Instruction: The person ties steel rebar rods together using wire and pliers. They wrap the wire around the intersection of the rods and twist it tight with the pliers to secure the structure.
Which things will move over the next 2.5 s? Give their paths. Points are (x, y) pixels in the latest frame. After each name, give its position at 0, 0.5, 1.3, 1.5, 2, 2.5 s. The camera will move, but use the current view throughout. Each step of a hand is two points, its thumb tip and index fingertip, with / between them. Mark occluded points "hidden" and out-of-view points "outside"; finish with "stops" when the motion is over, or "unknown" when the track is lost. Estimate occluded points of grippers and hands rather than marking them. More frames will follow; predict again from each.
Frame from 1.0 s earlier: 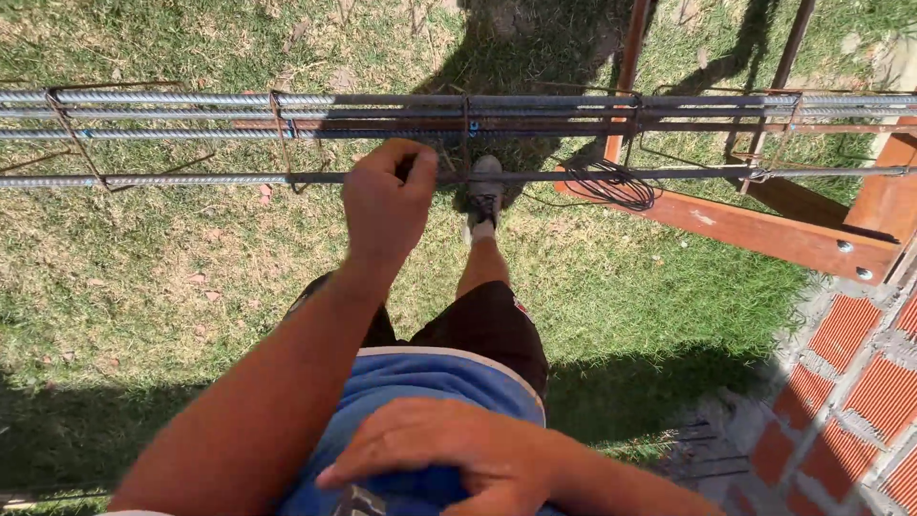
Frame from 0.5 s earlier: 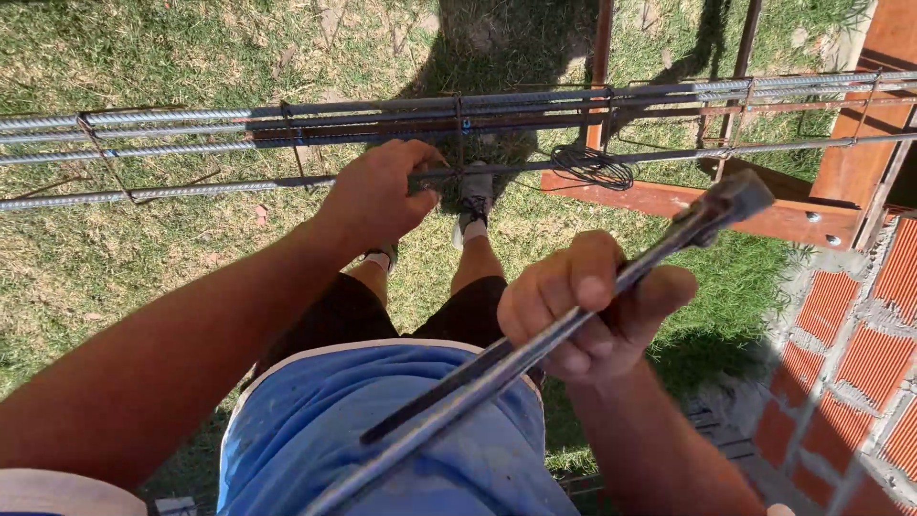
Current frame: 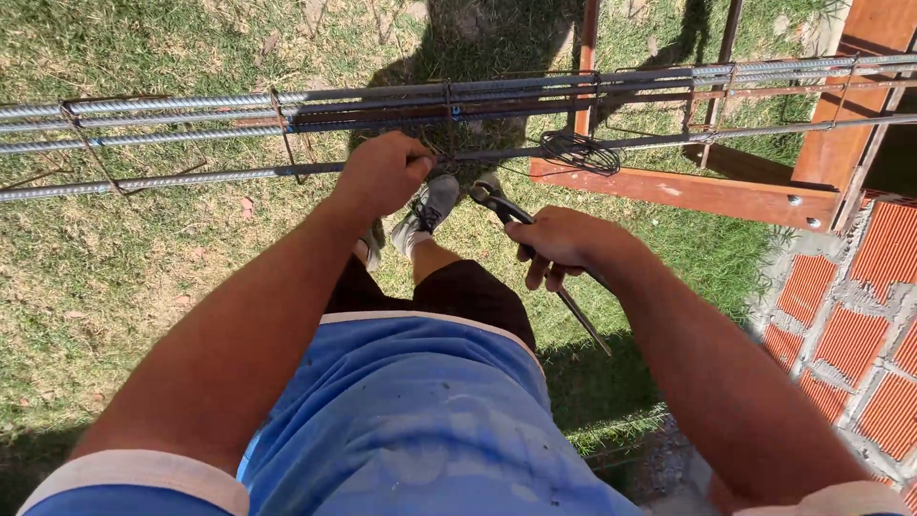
long-handled steel pliers: (539, 258) (516, 249) (509, 224) (511, 228) (514, 221) (539, 265)
short piece of tie wire: (440, 156) (443, 158) (445, 157) (447, 160) (446, 159) (455, 169)
left hand: (430, 159)/(439, 158) (435, 174)/(445, 182) (429, 178)/(437, 190) (430, 178)/(439, 190) (428, 180)/(442, 190) (455, 237)/(462, 189)
right hand: (506, 233)/(526, 263) (483, 213)/(502, 252) (479, 207)/(503, 246) (481, 211)/(505, 246) (506, 207)/(518, 233) (504, 222)/(510, 238)

